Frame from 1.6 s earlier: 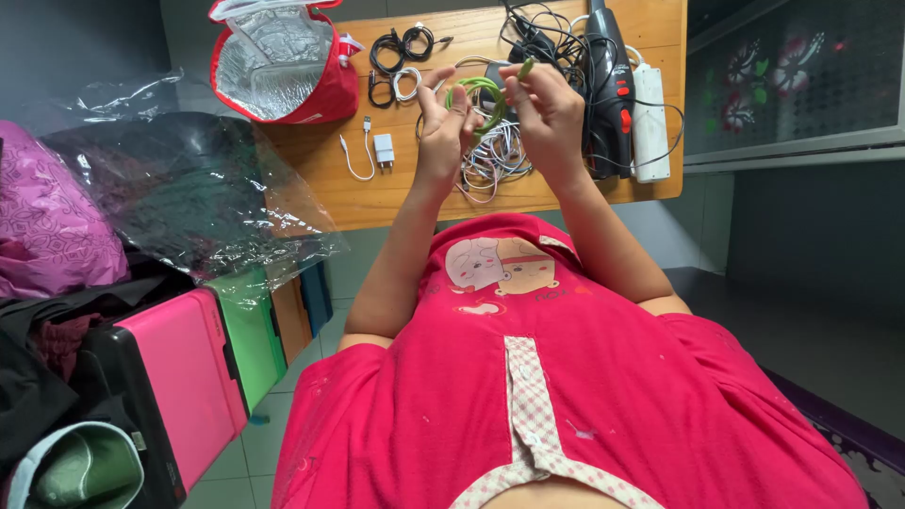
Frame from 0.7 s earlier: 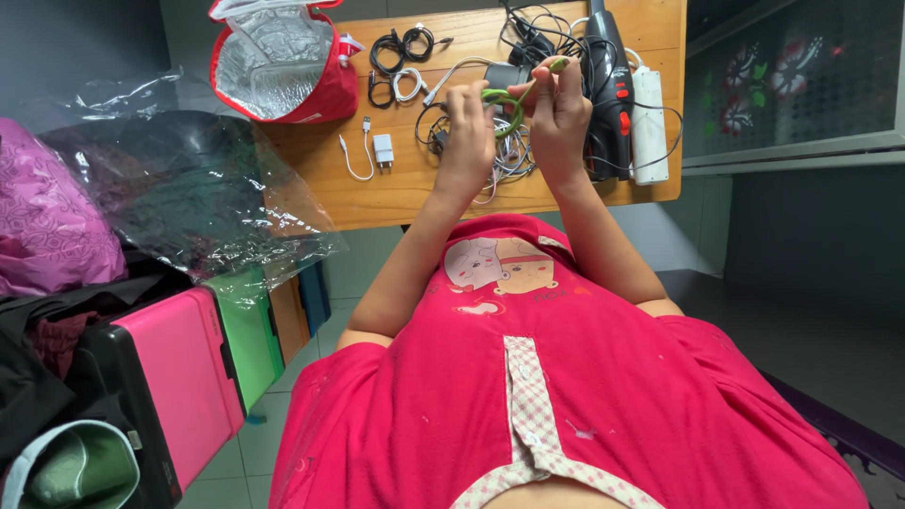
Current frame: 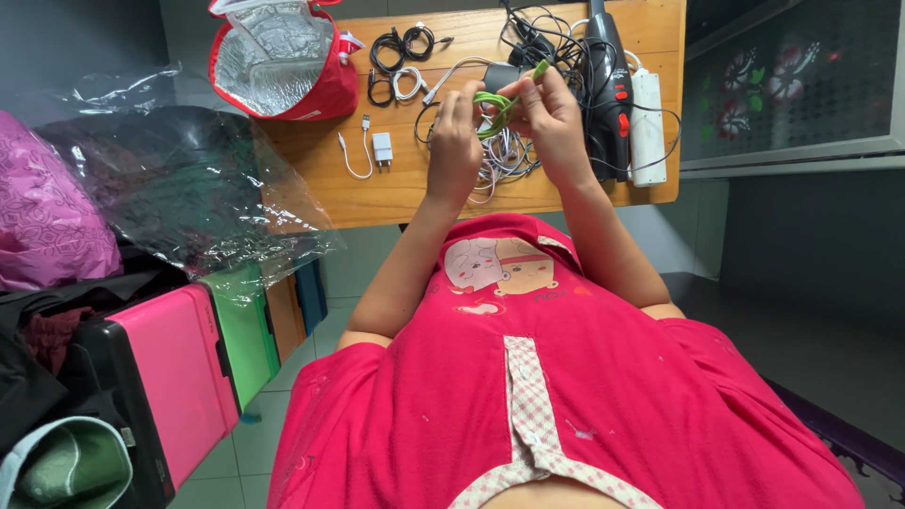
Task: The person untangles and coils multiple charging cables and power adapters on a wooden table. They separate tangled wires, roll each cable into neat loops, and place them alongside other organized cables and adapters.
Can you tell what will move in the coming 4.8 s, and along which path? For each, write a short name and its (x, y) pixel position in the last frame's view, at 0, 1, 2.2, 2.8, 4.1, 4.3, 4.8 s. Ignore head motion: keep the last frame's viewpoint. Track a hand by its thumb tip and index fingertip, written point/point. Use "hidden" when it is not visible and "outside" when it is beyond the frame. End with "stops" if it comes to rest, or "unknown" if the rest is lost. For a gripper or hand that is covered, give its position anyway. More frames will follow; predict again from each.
green charging cable: (493, 112) (489, 123) (463, 126) (446, 124) (387, 116) (378, 111) (384, 102)
white power adapter: (382, 147) (382, 147) (382, 147) (382, 147) (367, 141) stops
left hand: (468, 121)/(478, 84) (485, 116)/(484, 109) (446, 101)/(448, 113) (442, 118)/(435, 96) (356, 118)/(376, 119) (377, 134)/(372, 122) (378, 170)/(381, 144)
right hand: (528, 83)/(515, 90) (497, 117)/(498, 113) (461, 117)/(463, 101) (450, 111)/(441, 85) (398, 123)/(399, 109) (386, 116)/(386, 100) (393, 105)/(397, 88)

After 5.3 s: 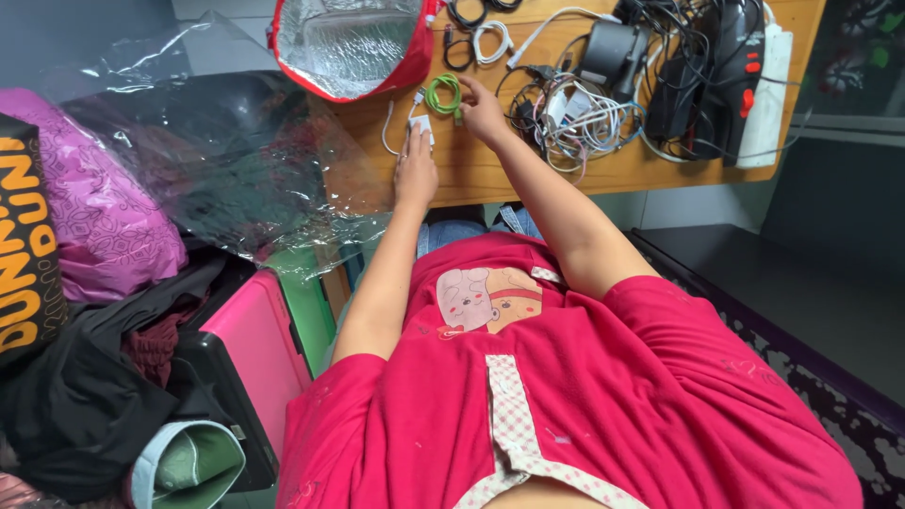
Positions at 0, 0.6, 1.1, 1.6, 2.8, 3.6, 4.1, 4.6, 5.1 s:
green charging cable: (444, 95) (472, 76) stops
white power adapter: (420, 127) (458, 116) stops
short white USB cable: (392, 148) (431, 133) stops
long white charging cable: (588, 119) (590, 109) (595, 106) (580, 107) (556, 68) (574, 54) (676, 22) (676, 43) (634, 21)
tangle of white and pink cables: (578, 119) (578, 119) (575, 103) (569, 96) (556, 92) (575, 80) (591, 93) (652, 106) (652, 106)
left hand: (428, 162)/(425, 131) (495, 138)/(502, 125) (596, 114)/(602, 110) (592, 114)/(575, 103) (500, 87)/(501, 83) (516, 70)/(516, 59) (553, 70)/(545, 54) (627, 63)/(644, 14) (600, 41)/(618, 18)
right hand: (455, 98)/(452, 65) (632, 89)/(631, 77) (602, 130)/(628, 94) (620, 146)/(605, 134) (627, 45)/(627, 29) (627, 46)/(630, 35) outside outside (719, 8)/(706, 19)

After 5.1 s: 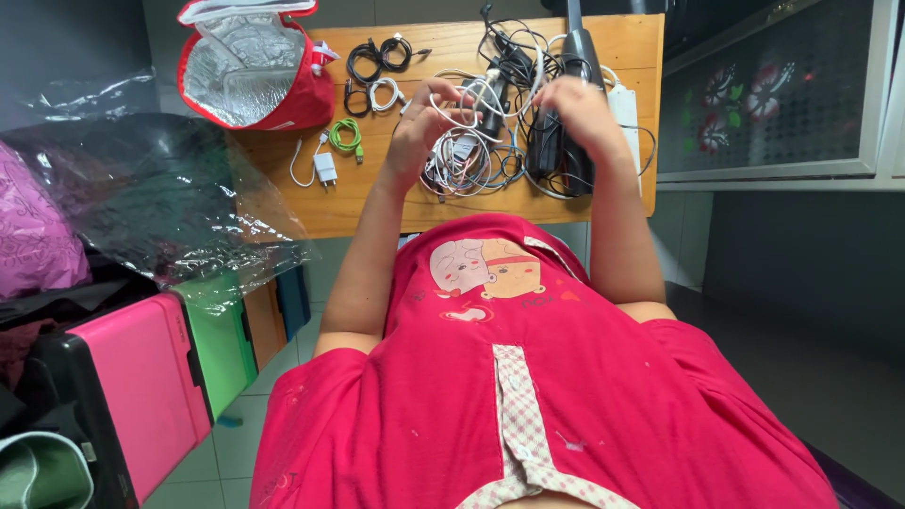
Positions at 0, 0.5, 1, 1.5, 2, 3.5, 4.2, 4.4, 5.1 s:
long white charging cable: (481, 102) (473, 112) (467, 109) (485, 105) (535, 55) (478, 106) (487, 122) (474, 125) (477, 103)
left hand: (440, 114)/(452, 96) (459, 131)/(445, 99) (461, 144)/(439, 61) (451, 131)/(450, 105) (465, 147)/(464, 133) (473, 106)/(478, 93) (471, 119)/(473, 114) (465, 118)/(463, 106) (432, 91)/(437, 88)
right hand: (548, 95)/(541, 103) (498, 103)/(522, 54) (483, 101)/(481, 77) (507, 95)/(499, 74) (559, 36)/(550, 17) (482, 93)/(492, 87) (506, 70)/(507, 60) (495, 116)/(489, 109) (514, 184)/(509, 169)

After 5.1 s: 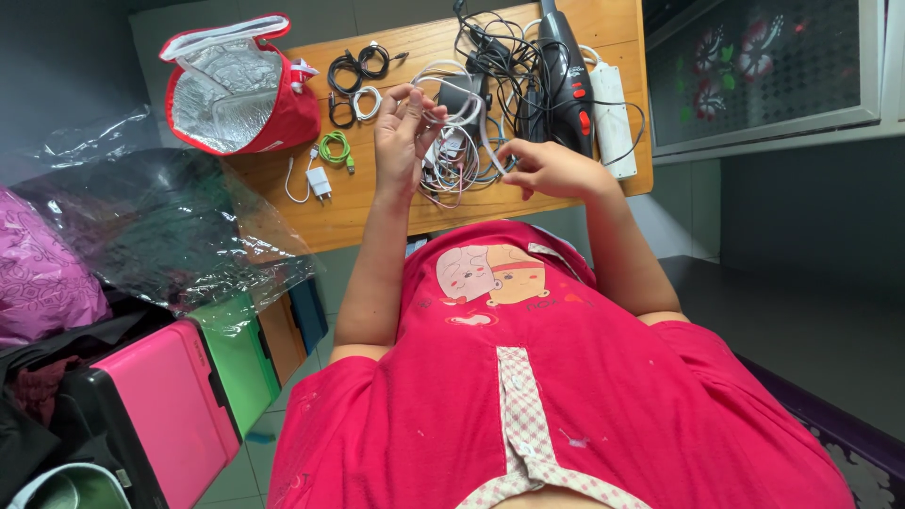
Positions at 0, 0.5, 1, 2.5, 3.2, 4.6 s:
long white charging cable: (460, 102) (486, 94) (505, 135) (482, 106) (460, 91) (478, 116)
left hand: (413, 95)/(418, 92) (450, 110)/(456, 106) (468, 126)/(477, 105) (430, 102)/(419, 78) (404, 72)/(409, 67) (488, 131)/(480, 128)
right hand: (505, 179)/(500, 164) (533, 98)/(529, 95) (516, 66)/(512, 61) (514, 91)/(501, 105) (496, 106)/(486, 126) (483, 94)/(478, 94)

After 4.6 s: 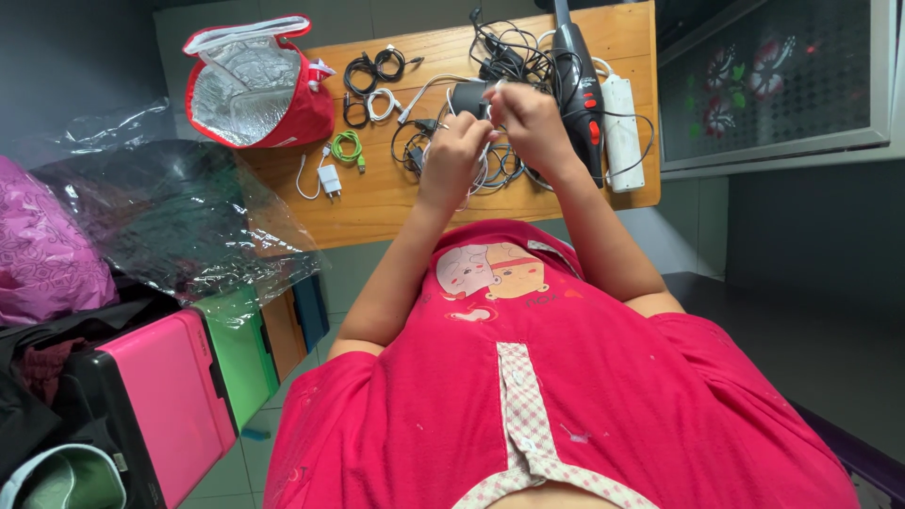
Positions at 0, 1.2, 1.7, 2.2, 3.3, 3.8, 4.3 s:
long white charging cable: (488, 120) (482, 131) (513, 125) (495, 110) (494, 111) (511, 117) (496, 102)
left hand: (497, 136)/(490, 132) (474, 114)/(477, 115) (508, 144)/(517, 147) (482, 131)/(479, 130) (484, 111)/(499, 94) (501, 133)/(511, 122) (500, 154)/(496, 147)
right hand: (494, 99)/(489, 99) (503, 92)/(498, 126) (538, 71)/(519, 91) (494, 104)/(488, 88) (524, 85)/(521, 116) (543, 64)/(522, 86) (497, 88)/(493, 85)

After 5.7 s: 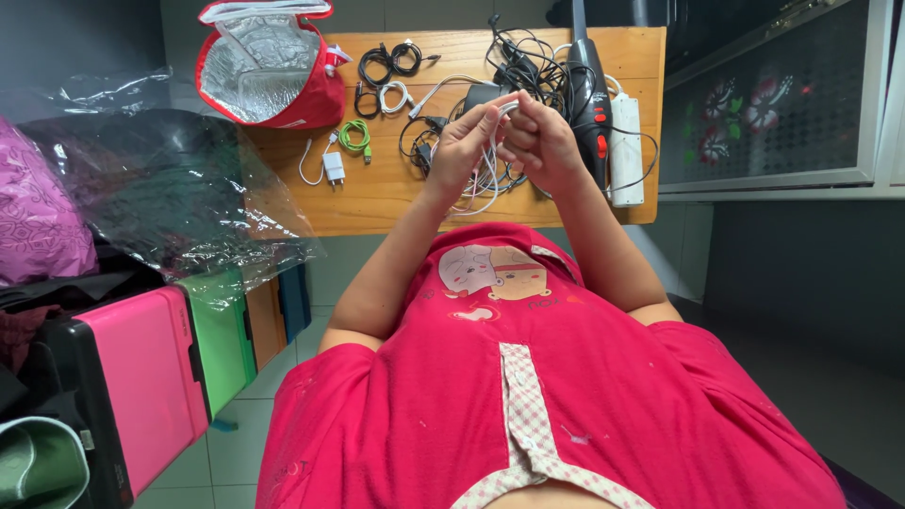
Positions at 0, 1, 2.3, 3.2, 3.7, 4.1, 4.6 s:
long white charging cable: (496, 133) (519, 130) (490, 123) (491, 129) (483, 124) (489, 141) (477, 150)
left hand: (490, 111)/(513, 100) (515, 162)/(513, 158) (480, 118)/(489, 102) (490, 129)/(495, 106) (470, 118)/(475, 101) (477, 134)/(483, 121) (468, 130)/(475, 125)
right hand: (533, 92)/(538, 129) (545, 83)/(524, 100) (503, 112)/(498, 114) (501, 108)/(503, 103) (502, 97)/(488, 101) (507, 98)/(507, 67) (483, 142)/(476, 133)

